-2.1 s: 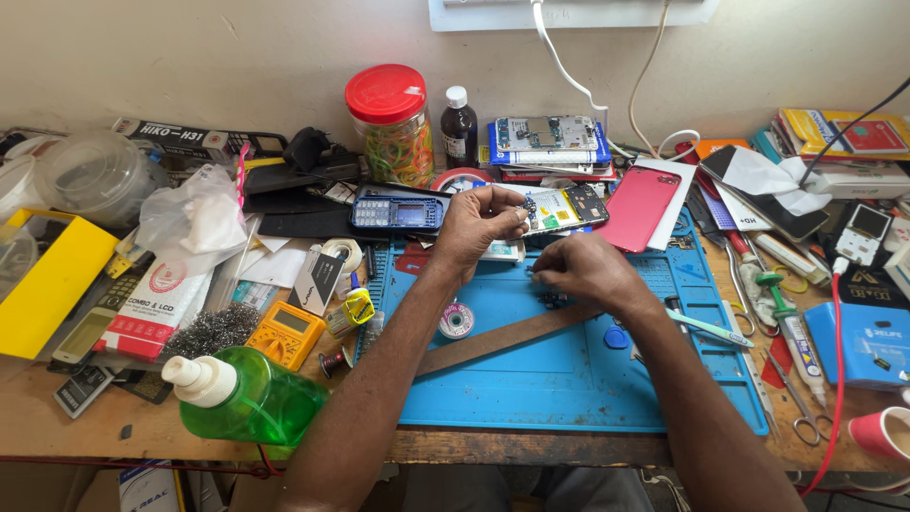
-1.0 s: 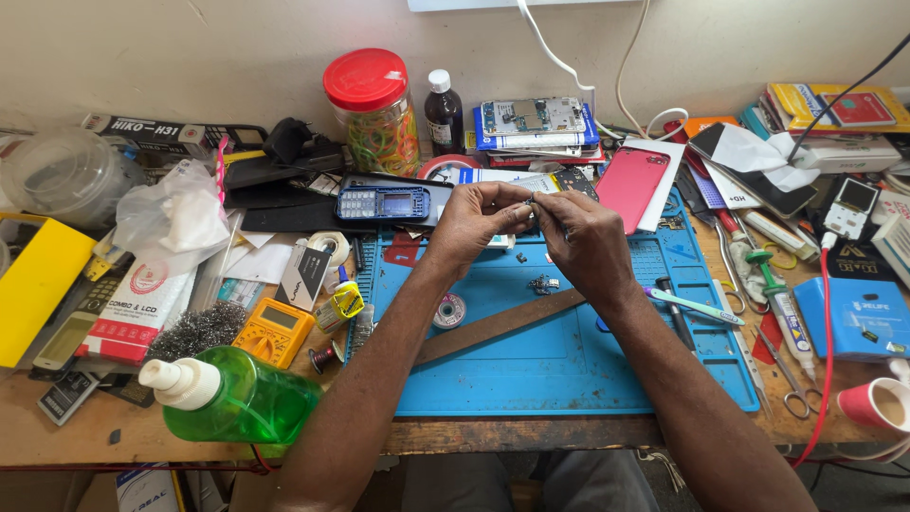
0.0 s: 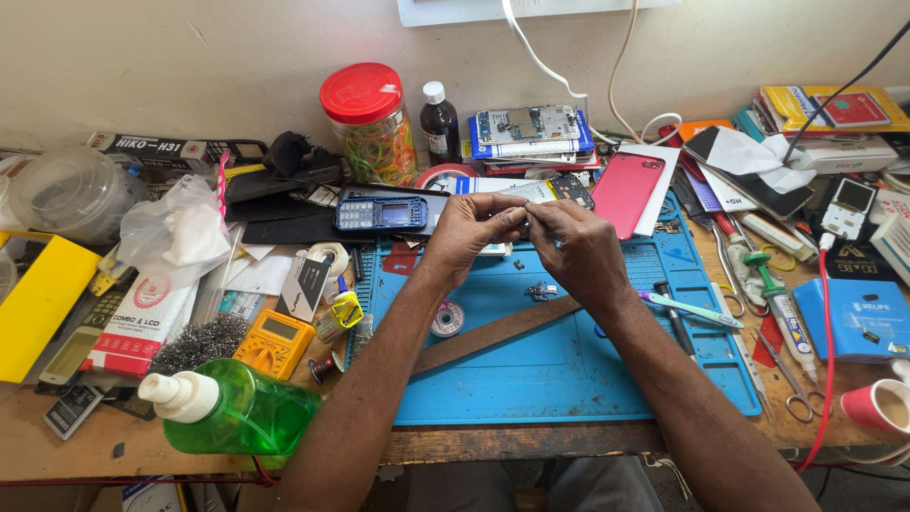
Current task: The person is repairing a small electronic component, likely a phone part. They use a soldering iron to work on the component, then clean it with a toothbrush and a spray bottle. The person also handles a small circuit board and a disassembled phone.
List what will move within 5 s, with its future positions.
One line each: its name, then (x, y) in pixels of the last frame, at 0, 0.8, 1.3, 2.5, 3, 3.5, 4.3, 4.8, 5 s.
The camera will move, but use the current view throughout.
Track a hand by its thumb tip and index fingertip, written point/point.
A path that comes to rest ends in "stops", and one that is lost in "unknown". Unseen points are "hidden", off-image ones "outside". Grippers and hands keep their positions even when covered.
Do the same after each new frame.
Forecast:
left hand: (522, 213)/(529, 205) (518, 214)/(524, 207) (518, 215)/(524, 206) (518, 214)/(523, 202) (523, 220)/(523, 203) (527, 223)/(526, 202) (523, 217)/(527, 202) (520, 204)/(524, 185) (515, 202)/(519, 184)
right hand: (529, 221)/(529, 205) (530, 220)/(527, 206) (531, 218)/(529, 204) (533, 214)/(529, 202) (533, 217)/(530, 208) (537, 213)/(533, 206) (532, 213)/(526, 206) (546, 204)/(545, 201) (538, 225)/(537, 221)

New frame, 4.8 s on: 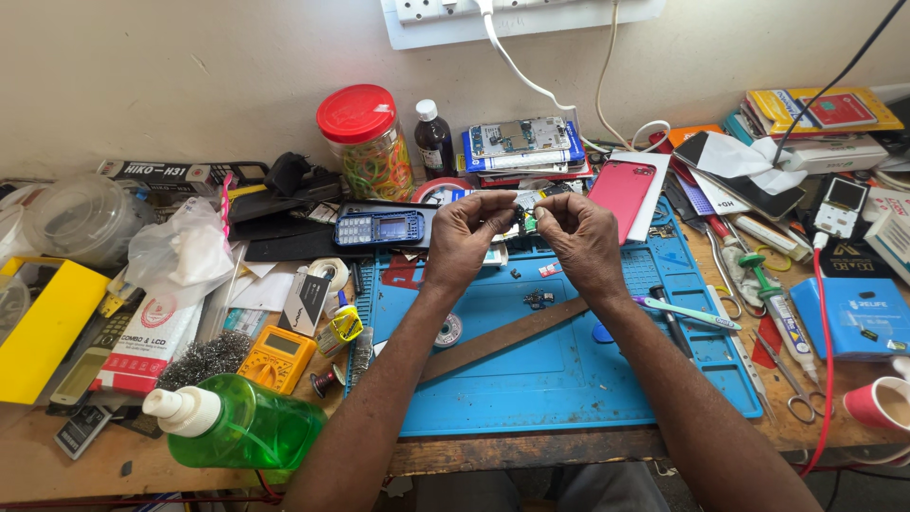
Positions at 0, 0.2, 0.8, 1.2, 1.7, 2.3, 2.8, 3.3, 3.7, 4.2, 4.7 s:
small blue circuit board: (519, 218) (515, 215) (516, 211) (527, 209) (528, 218) (553, 270) (541, 377) stops
small blue circuit board: (537, 300) (537, 300) (537, 300) (537, 300) (537, 300) (537, 300) (537, 300) (540, 306) (583, 363) (585, 381) (580, 379)
metal tweezers: hidden hidden (628, 354) (628, 354) (628, 354) (628, 354) (670, 402) (671, 398) (695, 417) (700, 418) (685, 410)
left hand: (512, 215)/(516, 196) (507, 212)/(511, 195) (509, 209)/(511, 196) (515, 207)/(525, 189) (520, 216)/(527, 201) (544, 269)/(554, 256) (531, 360)/(537, 346) (535, 315)/(532, 304) (570, 359)/(573, 351) (564, 366)/(580, 361) (547, 383)/(554, 361)
right hand: (538, 213)/(536, 210) (531, 234)/(531, 230) (533, 227)/(532, 214) (551, 218)/(544, 207) (621, 166)/(621, 147) (651, 341)/(653, 320) (660, 409)/(664, 386) (649, 405)/(655, 390) (638, 406)/(644, 379) (606, 409)/(609, 368) (604, 405)/(603, 366)

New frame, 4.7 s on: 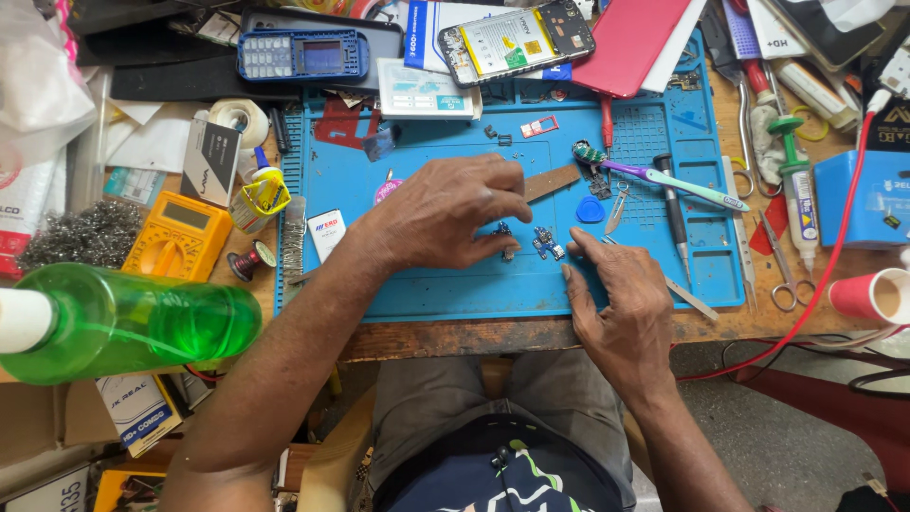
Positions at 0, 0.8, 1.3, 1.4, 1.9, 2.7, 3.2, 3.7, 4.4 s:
small blue circuit board: (547, 243) (547, 243) (547, 243) (547, 243) (547, 243) (552, 253) (551, 254) (563, 265) (564, 283)
metal tweezers: (661, 280) (658, 277) (653, 278) (655, 279) (658, 279) (662, 279) (660, 280) (655, 283) (640, 264)
left hand: (511, 248)/(521, 224) (502, 251)/(516, 218) (506, 257)/(516, 224) (511, 247)/(523, 213) (492, 190)/(493, 178) (536, 250)/(567, 240) (531, 253)/(547, 239) (545, 270)/(557, 246) (520, 236)/(533, 208)
right hand: (569, 271)/(575, 231) (576, 271)/(580, 232) (585, 266)/(593, 229) (587, 267)/(595, 231) (605, 269)/(603, 237) (623, 271)/(621, 244) (617, 272)/(617, 242) (654, 294)/(665, 268) (874, 349)/outside

